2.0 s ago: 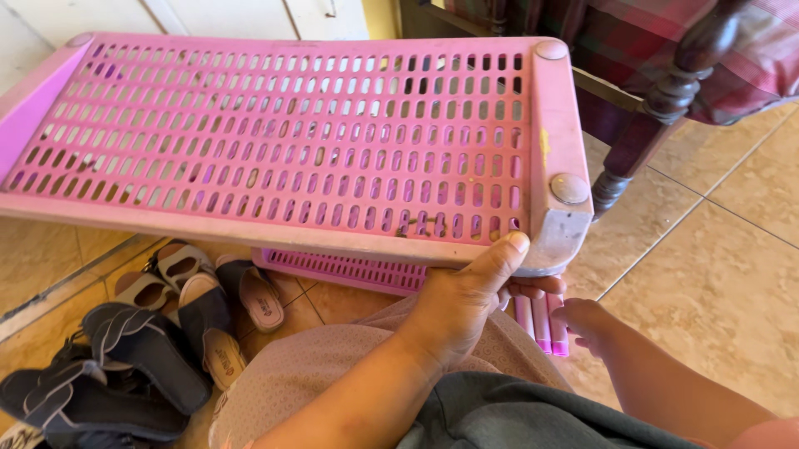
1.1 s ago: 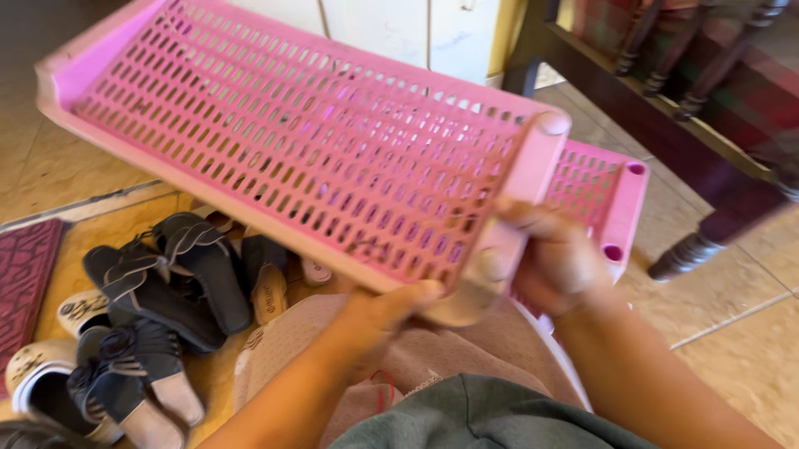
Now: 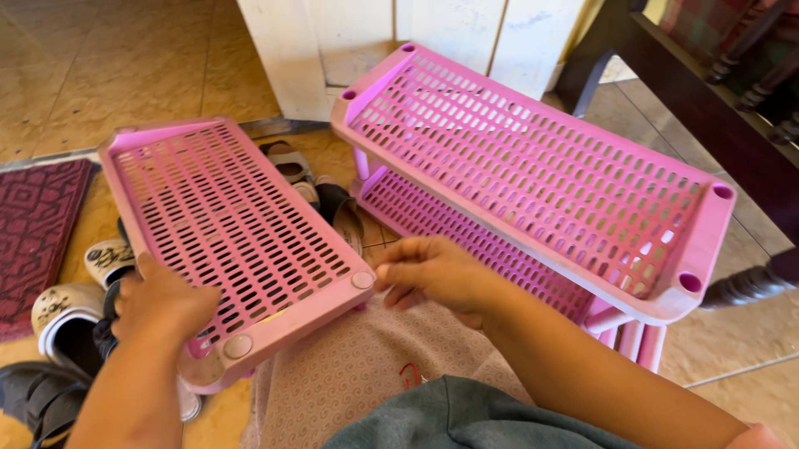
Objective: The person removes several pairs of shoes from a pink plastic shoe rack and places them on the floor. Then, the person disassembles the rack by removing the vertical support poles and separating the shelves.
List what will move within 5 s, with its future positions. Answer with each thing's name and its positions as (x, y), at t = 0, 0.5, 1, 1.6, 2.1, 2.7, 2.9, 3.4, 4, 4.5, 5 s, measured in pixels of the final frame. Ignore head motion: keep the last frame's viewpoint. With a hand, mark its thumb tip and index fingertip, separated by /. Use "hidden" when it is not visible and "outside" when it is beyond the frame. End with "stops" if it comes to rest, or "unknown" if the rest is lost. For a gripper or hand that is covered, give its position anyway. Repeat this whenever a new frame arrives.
pink slotted shelf with capped corners: (231, 237) (244, 218) stops
pink slotted shelf with open corner sockets: (524, 175) (524, 175) (554, 156) (563, 155) (564, 161) (559, 158) (562, 161) (558, 153) (555, 158) (553, 157) (558, 162)
left hand: (213, 292)/(145, 265) (570, 282)/(558, 258) (719, 318)/(700, 266) (693, 296)/(729, 244) (689, 309)/(752, 219) (693, 303)/(749, 225) (696, 305)/(753, 223) (694, 306)/(757, 223) (687, 311)/(746, 230) (688, 304)/(746, 227) (695, 310)/(744, 227)
right hand: (381, 272)/(375, 271) (704, 216)/(719, 209) (662, 315)/(662, 293) (675, 293)/(668, 275) (655, 261)/(650, 266) (648, 271)/(650, 260) (653, 271)/(649, 274) (634, 315)/(639, 298) (636, 284)/(643, 263) (644, 294)/(637, 275) (654, 279)/(653, 269)

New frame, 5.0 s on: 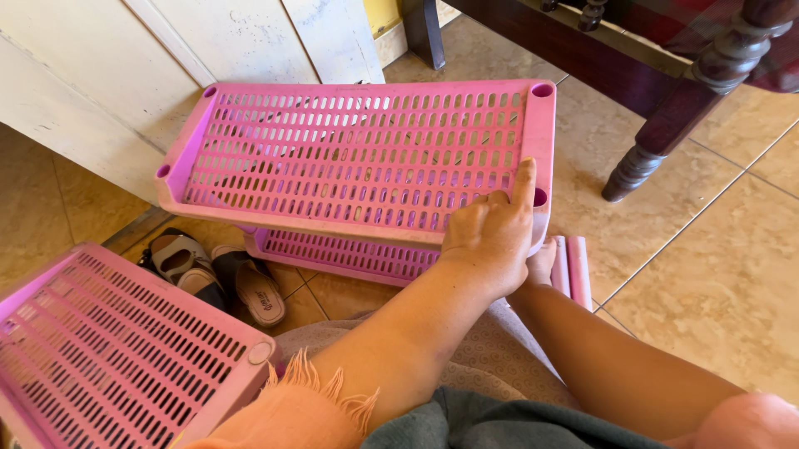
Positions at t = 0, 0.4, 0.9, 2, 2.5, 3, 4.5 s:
left hand: (518, 254)/(519, 159) (509, 254)/(521, 155) (529, 246)/(523, 149) (513, 247)/(524, 144) (523, 244)/(521, 138) stops
right hand: (507, 221)/(507, 210) (506, 219)/(499, 213) (539, 225)/(518, 213) (503, 235)/(509, 212) (522, 219)/(511, 206) (500, 248)/(528, 226) (521, 191)/(535, 186)

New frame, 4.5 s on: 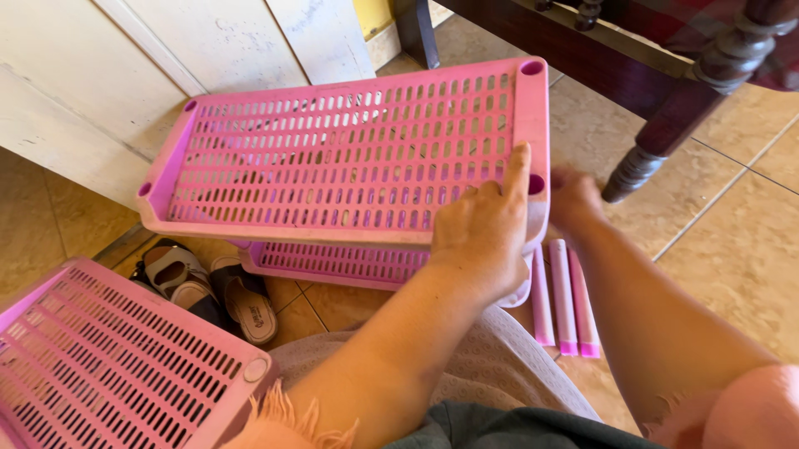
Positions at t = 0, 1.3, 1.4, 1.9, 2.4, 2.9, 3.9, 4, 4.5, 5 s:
pink plastic support pole: hidden hidden hidden hidden hidden hidden hidden hidden (612, 263) (592, 306)
right hand: (522, 195)/(536, 190) (506, 92)/(500, 90) (506, 94)/(500, 92) (505, 104)/(497, 105) (511, 102)/(502, 112) (526, 119)/(536, 119) (510, 116)/(497, 111) (510, 129)/(498, 119) (591, 228)/(598, 229) (599, 270)/(624, 252)

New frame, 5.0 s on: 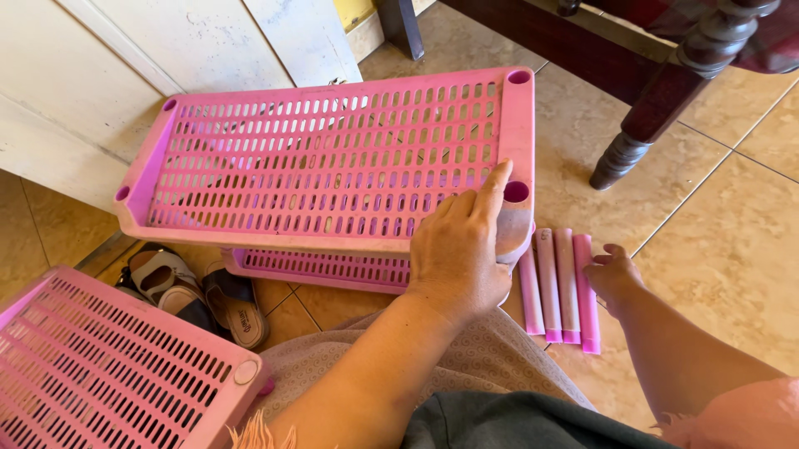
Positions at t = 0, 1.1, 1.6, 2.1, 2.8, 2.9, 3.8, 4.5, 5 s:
pink slotted shelf with open corner sockets: (331, 162) (325, 173) (319, 173) (319, 176) (308, 189) (313, 179) (306, 147) (362, 161) (312, 189)
pink plastic support pole: hidden hidden (606, 271) (604, 300) (510, 308) stops
pink plastic support pole: hidden (212, 244) (212, 244) (212, 244) (212, 244) (212, 244) (212, 244) (252, 286) (284, 319)
left hand: (493, 257)/(503, 160) (485, 257)/(498, 164) (487, 265)/(506, 171) (490, 277)/(502, 179) (326, 244)/(269, 193) (225, 234)/(181, 234) (236, 220)/(257, 204) (182, 362)/(205, 361) (201, 355)/(195, 287)
right hand: (585, 267)/(608, 247) (470, 255)/(481, 213) (586, 253)/(597, 248) (600, 302)/(622, 274) (479, 254)/(464, 220) (482, 239)/(466, 212) (376, 161)/(375, 153) (430, 161)/(428, 147) (281, 285)/(273, 288)

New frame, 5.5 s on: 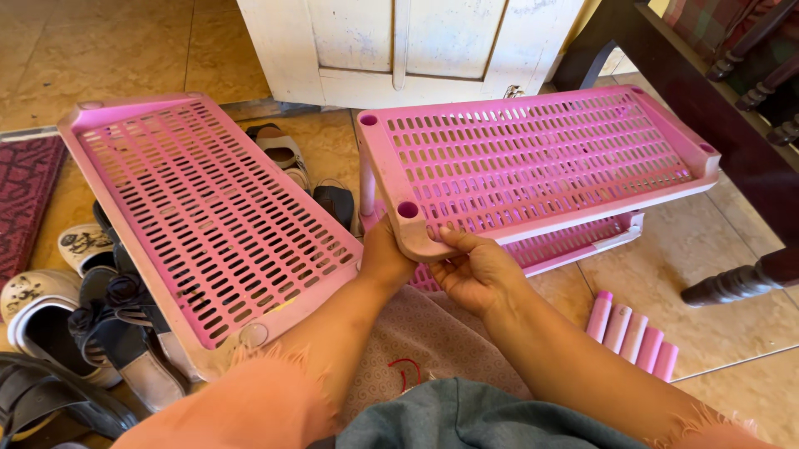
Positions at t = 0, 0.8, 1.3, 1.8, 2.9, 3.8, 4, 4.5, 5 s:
pink slotted shelf with open corner sockets: (537, 165) (526, 157) (528, 156) (528, 144) (538, 151) (536, 149) (538, 157) (519, 168) (511, 149)
pink plastic support pole: (367, 185) (367, 185) (367, 185) (367, 185) hidden hidden (377, 193) (369, 153) (348, 173)
left hand: (434, 237)/(424, 218) (429, 229)/(418, 215) (443, 231)/(442, 214) (451, 249)/(457, 232) (352, 118)/(379, 129) (388, 121)/(389, 131) (402, 123)/(399, 132) (397, 122)/(395, 127) (401, 114)/(387, 125)
right hand: (446, 228)/(442, 226) (452, 226)/(448, 221) (456, 225)/(455, 216) (453, 227)/(450, 220) (475, 234)/(473, 223) (482, 238)/(480, 219) (482, 239)/(482, 221) (488, 238)/(481, 219) (515, 230)/(497, 200)

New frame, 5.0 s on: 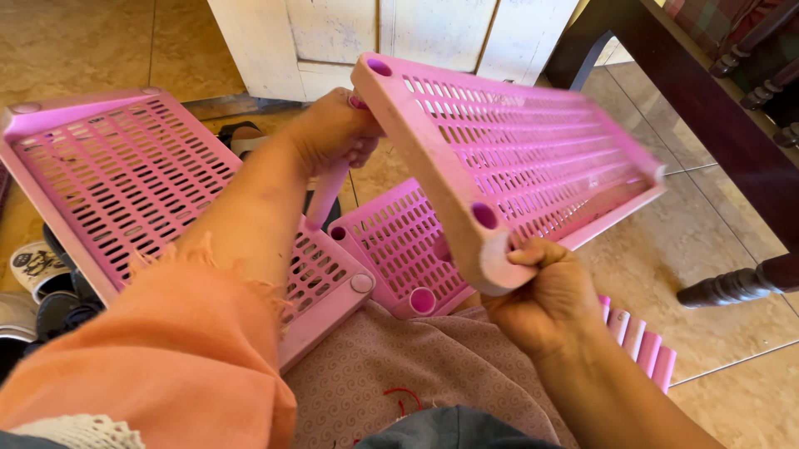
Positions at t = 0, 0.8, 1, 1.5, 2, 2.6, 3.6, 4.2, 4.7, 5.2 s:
pink slotted shelf with open corner sockets: (512, 168) (539, 131) (506, 171) (516, 136) (409, 84) (136, 139) (173, 215) stops
pink plastic support pole: (330, 185) (338, 260) (323, 251) (251, 294) (177, 307) outside outside (518, 170) (566, 312) (601, 308)
pink plastic support pole: (418, 303) (418, 303) (418, 303) (418, 303) (418, 303) (418, 303) (418, 303) (418, 303) (422, 274) (515, 188)
left hand: (387, 121)/(372, 133) (377, 140)/(340, 156) (310, 96)/(339, 133) (303, 214)/(324, 196) (239, 194)/(261, 157) outside/(32, 271) (23, 257)/(12, 287) (468, 141)/(429, 127) (444, 269)/(433, 252) (526, 205)/(506, 169)
right hand: (515, 256)/(494, 220) (598, 257)/(543, 228) (550, 298)/(509, 263) (481, 343)/(482, 295) (491, 257)/(478, 207) (311, 201)/(293, 178) (294, 227)/(300, 225) (490, 196)/(492, 190) (562, 331)/(579, 328) (459, 229)/(464, 203)

